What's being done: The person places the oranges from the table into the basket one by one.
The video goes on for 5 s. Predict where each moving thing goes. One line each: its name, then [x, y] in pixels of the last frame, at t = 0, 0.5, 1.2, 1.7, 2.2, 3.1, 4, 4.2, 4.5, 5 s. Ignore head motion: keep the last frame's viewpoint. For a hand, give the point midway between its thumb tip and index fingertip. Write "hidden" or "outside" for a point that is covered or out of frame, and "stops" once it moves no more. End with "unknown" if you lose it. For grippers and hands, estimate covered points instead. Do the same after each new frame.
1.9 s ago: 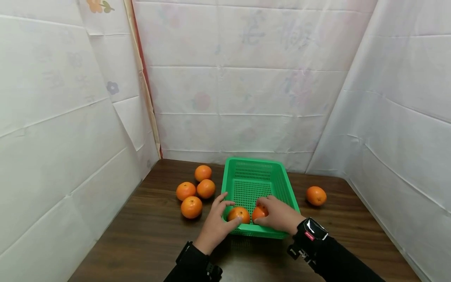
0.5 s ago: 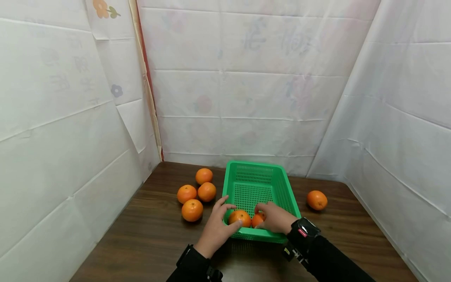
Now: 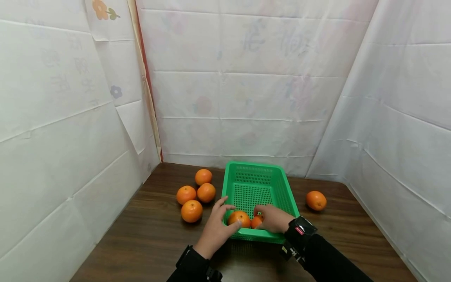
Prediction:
right hand: [249, 225] [249, 226] [249, 221] [260, 219] [272, 225] [288, 228] [286, 230] [286, 230] [292, 227] [303, 221]

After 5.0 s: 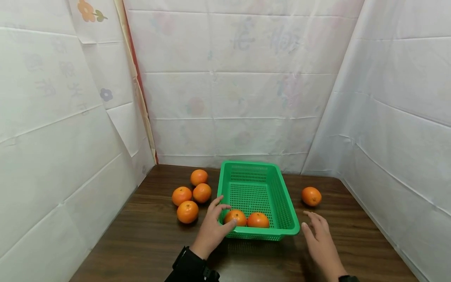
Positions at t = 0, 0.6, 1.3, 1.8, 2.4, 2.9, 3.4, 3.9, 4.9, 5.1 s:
orange: [311, 197] [311, 197] [311, 197] [311, 197] [311, 195] [311, 196] [310, 205] [308, 214] [306, 231] [306, 233]
right hand: [298, 217] [299, 212] [302, 200] [303, 196] [301, 193] [300, 194] [297, 205] [293, 214] [291, 232] [291, 235]

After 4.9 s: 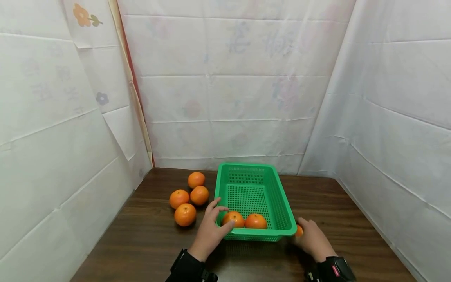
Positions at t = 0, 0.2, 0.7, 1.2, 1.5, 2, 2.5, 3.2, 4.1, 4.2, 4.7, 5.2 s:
orange: [303, 231] [303, 234] [304, 237] [309, 235] [312, 230] [310, 226] [307, 224] [304, 221] [297, 215] [297, 214] [294, 212] [293, 211]
right hand: [288, 233] [289, 236] [288, 238] [297, 232] [301, 225] [298, 222] [294, 222] [291, 218] [283, 214] [283, 214] [280, 212] [279, 211]

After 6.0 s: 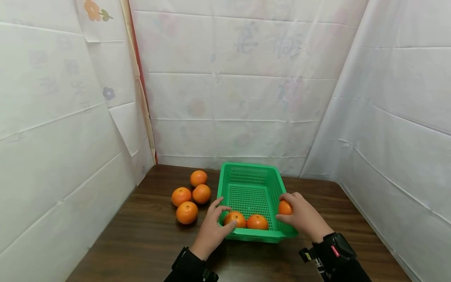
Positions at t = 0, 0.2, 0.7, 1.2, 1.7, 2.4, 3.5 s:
orange: [287, 209] [284, 208] [282, 206] [277, 205] [275, 207] [271, 207] hidden
right hand: [272, 211] [269, 210] [266, 208] [263, 208] [259, 210] [255, 211] unknown

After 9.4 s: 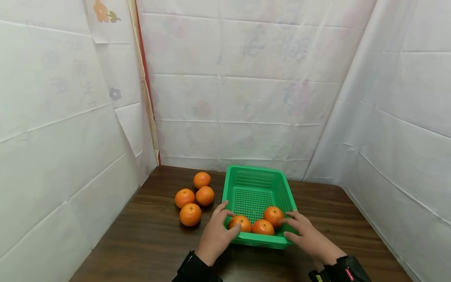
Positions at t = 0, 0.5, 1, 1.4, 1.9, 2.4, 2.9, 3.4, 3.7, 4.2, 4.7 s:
left hand: [232, 220] [232, 220] [232, 220] [232, 221] [232, 220] [232, 220] [233, 220] [233, 220] [233, 218] [217, 207] [195, 210]
right hand: [275, 231] [276, 228] [281, 224] stops

